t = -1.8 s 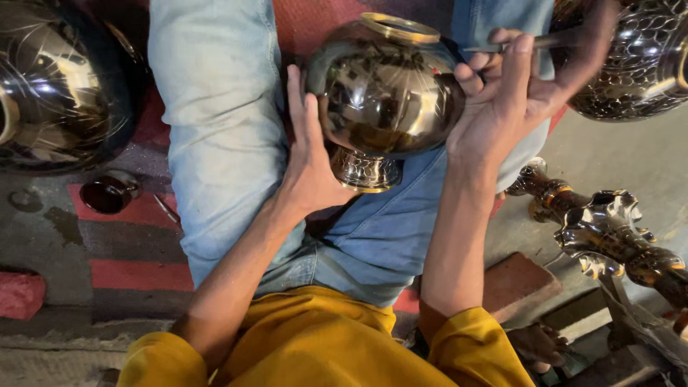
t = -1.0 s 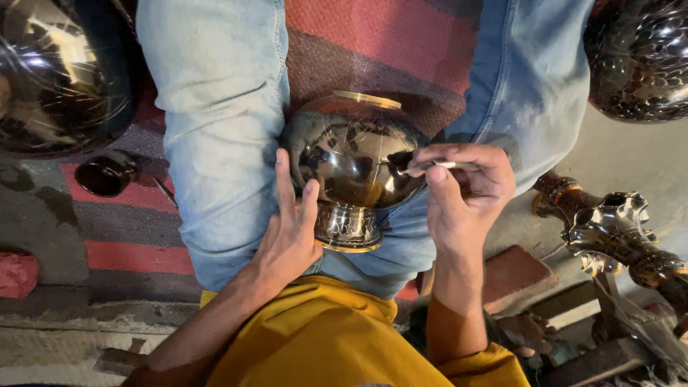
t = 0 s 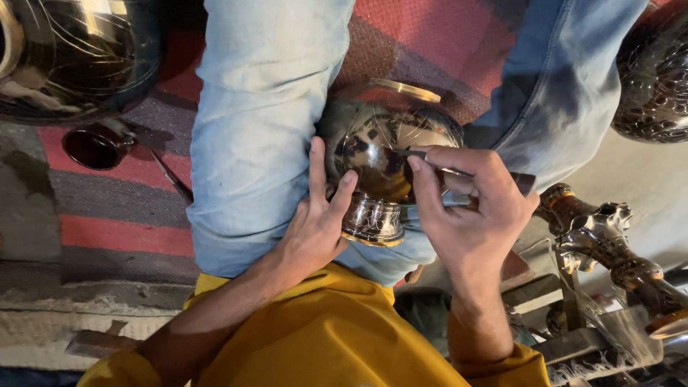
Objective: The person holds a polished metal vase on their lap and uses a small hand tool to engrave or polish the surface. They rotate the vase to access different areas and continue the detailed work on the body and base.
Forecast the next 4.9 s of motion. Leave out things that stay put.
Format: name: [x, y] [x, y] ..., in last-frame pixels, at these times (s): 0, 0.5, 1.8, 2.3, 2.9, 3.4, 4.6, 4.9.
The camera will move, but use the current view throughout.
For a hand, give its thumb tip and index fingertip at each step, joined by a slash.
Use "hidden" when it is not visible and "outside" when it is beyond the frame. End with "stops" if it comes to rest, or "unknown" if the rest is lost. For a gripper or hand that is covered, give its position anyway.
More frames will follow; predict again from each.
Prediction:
round polished dark metal vase with gold rim: [387, 154] [388, 162] [386, 162] [388, 162] [387, 160] [396, 151] [403, 153] [404, 153]
steel engraving chisel: [468, 171] [462, 173] [472, 189] [483, 205] [481, 206] [505, 189] [517, 208] [509, 213]
left hand: [347, 222]/[349, 172] [344, 228]/[349, 179] [335, 231]/[346, 179] [339, 231]/[346, 179] [342, 234]/[343, 174] [367, 218]/[343, 164] [381, 221]/[357, 171] [380, 221]/[357, 171]
right hand: [419, 160]/[437, 157] [416, 170]/[434, 168] [419, 199]/[431, 198] [431, 213]/[442, 215] [444, 219]/[449, 216] [480, 180]/[501, 185] [485, 185]/[506, 195] [480, 191]/[499, 201]

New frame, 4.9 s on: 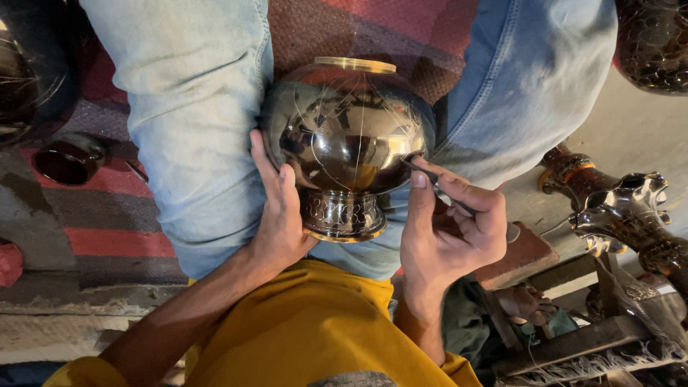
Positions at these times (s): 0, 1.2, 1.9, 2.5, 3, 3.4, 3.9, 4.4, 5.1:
steel engraving chisel: [456, 198] [421, 221] [405, 231] [398, 233] [417, 173] [377, 145] [376, 144] [387, 139] [394, 148]
left hand: [340, 211]/[282, 162] [329, 215]/[279, 171] [319, 216]/[278, 170] [324, 214]/[279, 167] [313, 215]/[290, 172] [308, 213]/[290, 173] [304, 216]/[291, 177] [308, 217]/[294, 176] [311, 222]/[289, 176]
right hand: [423, 175]/[445, 185] [393, 197]/[414, 213] [376, 202]/[395, 219] [362, 205]/[382, 217] [381, 165]/[403, 169] [331, 137]/[344, 131] [333, 140]/[349, 134] [346, 148]/[354, 140] [349, 159]/[351, 148]

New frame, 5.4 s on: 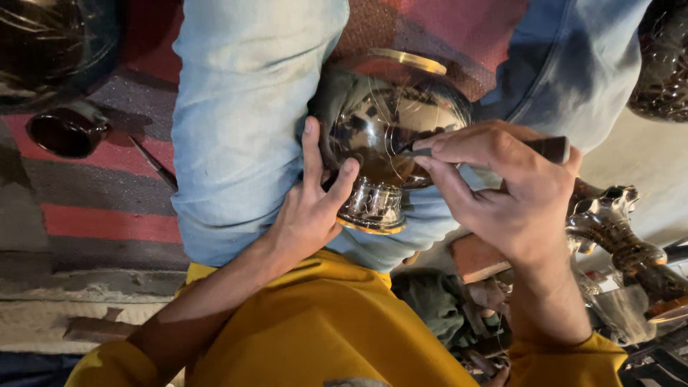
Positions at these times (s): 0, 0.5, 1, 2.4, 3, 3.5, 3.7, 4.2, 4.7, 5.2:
round polished dark metal vase with gold rim: [390, 131] [392, 134] [395, 136] [413, 128] [419, 130] [419, 132] [419, 131] [417, 132] stops
steel engraving chisel: [484, 152] [497, 170] [508, 174] [620, 159] [616, 168] [593, 190] [585, 198] [559, 211] [541, 219] [525, 224]
left hand: [341, 205]/[352, 159] [339, 205]/[353, 160] [337, 204]/[352, 160] [367, 201]/[352, 152] [375, 202]/[356, 154] [376, 203]/[358, 156] [375, 201]/[359, 156] [369, 202]/[359, 158] [362, 200]/[361, 159] [360, 198]/[357, 159]
right hand: [429, 161]/[450, 158] [435, 175]/[444, 169] [437, 177]/[444, 179] [500, 147]/[521, 158] [498, 151]/[519, 161] [489, 166]/[510, 175] [487, 168]/[505, 182] [468, 178]/[491, 190] [459, 182]/[479, 195] [448, 187]/[470, 198]

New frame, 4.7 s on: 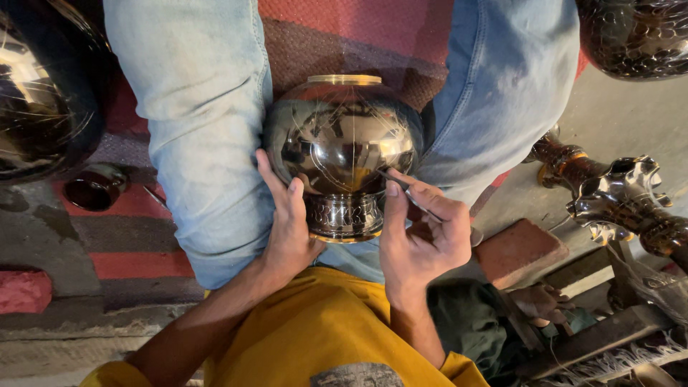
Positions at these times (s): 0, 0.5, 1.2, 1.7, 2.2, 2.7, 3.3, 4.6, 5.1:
round polished dark metal vase with gold rim: [344, 147] [343, 148] [341, 148] [338, 148] [333, 150] [316, 178] [310, 182] stops
steel engraving chisel: [427, 209] [416, 218] [401, 234] [383, 251] [474, 234] [432, 262] [432, 262] [432, 262] hidden
two-legged metal divider compass: hidden hidden hidden hidden [472, 171] [459, 164] [501, 269] [375, 270] [391, 250]
left hand: [334, 218]/[293, 180] [332, 216]/[291, 181] [323, 219]/[289, 179] [323, 218]/[288, 177] [296, 219]/[306, 183] [319, 261]/[291, 199] [358, 338]/[326, 266] [411, 289]/[374, 281] [341, 261]/[283, 187]
right hand: [396, 186]/[417, 195] [388, 192]/[409, 199] [375, 199]/[398, 207] [369, 199]/[388, 211] [465, 191]/[484, 183] [453, 166]/[462, 172] [494, 282]/[491, 270] [358, 270]/[373, 245] [372, 259]/[400, 237]

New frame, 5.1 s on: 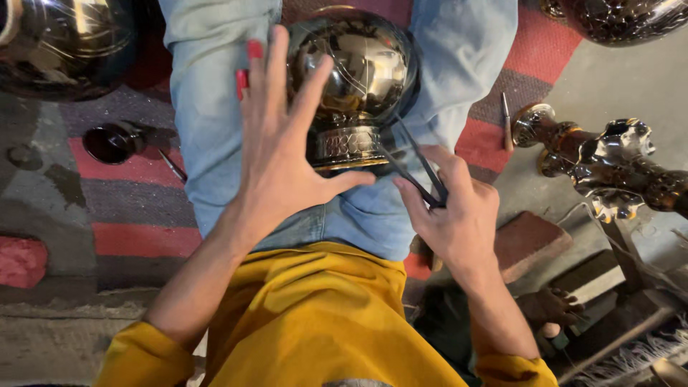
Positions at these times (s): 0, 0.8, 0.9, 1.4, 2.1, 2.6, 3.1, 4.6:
two-legged metal divider compass: [417, 170] [385, 145] [381, 142] [426, 161] [435, 171] [433, 144] [406, 153] [428, 142]
left hand: [366, 178]/[322, 58] [373, 171]/[334, 57] [369, 174]/[341, 74] [363, 183]/[329, 116] [443, 227]/[419, 199] [419, 209]/[403, 145] [380, 165]/[330, 42] [406, 161]/[403, 119]
right hand: [397, 181]/[427, 147] [389, 165]/[396, 132] [388, 163]/[392, 130] [444, 155]/[457, 138] [453, 141]/[441, 162] [450, 129]/[440, 146] [397, 165]/[419, 126] [442, 133]/[441, 124]

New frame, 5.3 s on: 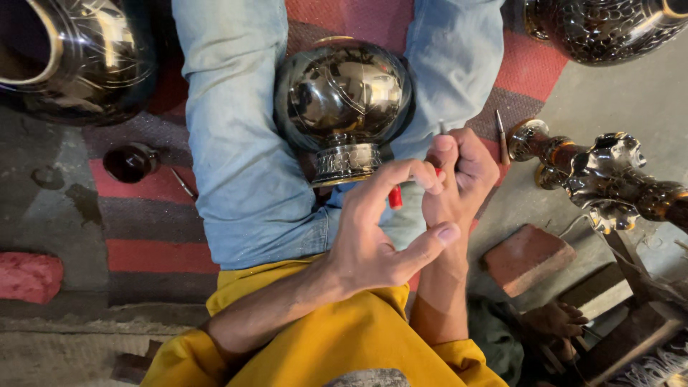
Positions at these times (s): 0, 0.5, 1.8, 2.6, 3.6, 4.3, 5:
round polished dark metal vase with gold rim: [345, 103] [345, 103] [344, 97] [342, 99] [337, 96] [338, 90] [339, 90]
two-legged metal divider compass: [439, 156] [439, 146] [394, 156] [388, 156] stops
left hand: [448, 231]/[427, 182] [442, 235]/[423, 174] [384, 180]/[327, 77] [379, 186]/[351, 96] [380, 178]/[382, 122] [390, 167]/[383, 116] [384, 165]/[382, 117]
right hand: [446, 135]/[437, 162] [440, 125]/[435, 150] [390, 175]/[405, 136] [383, 174]/[391, 131] [382, 171]/[387, 130] stops

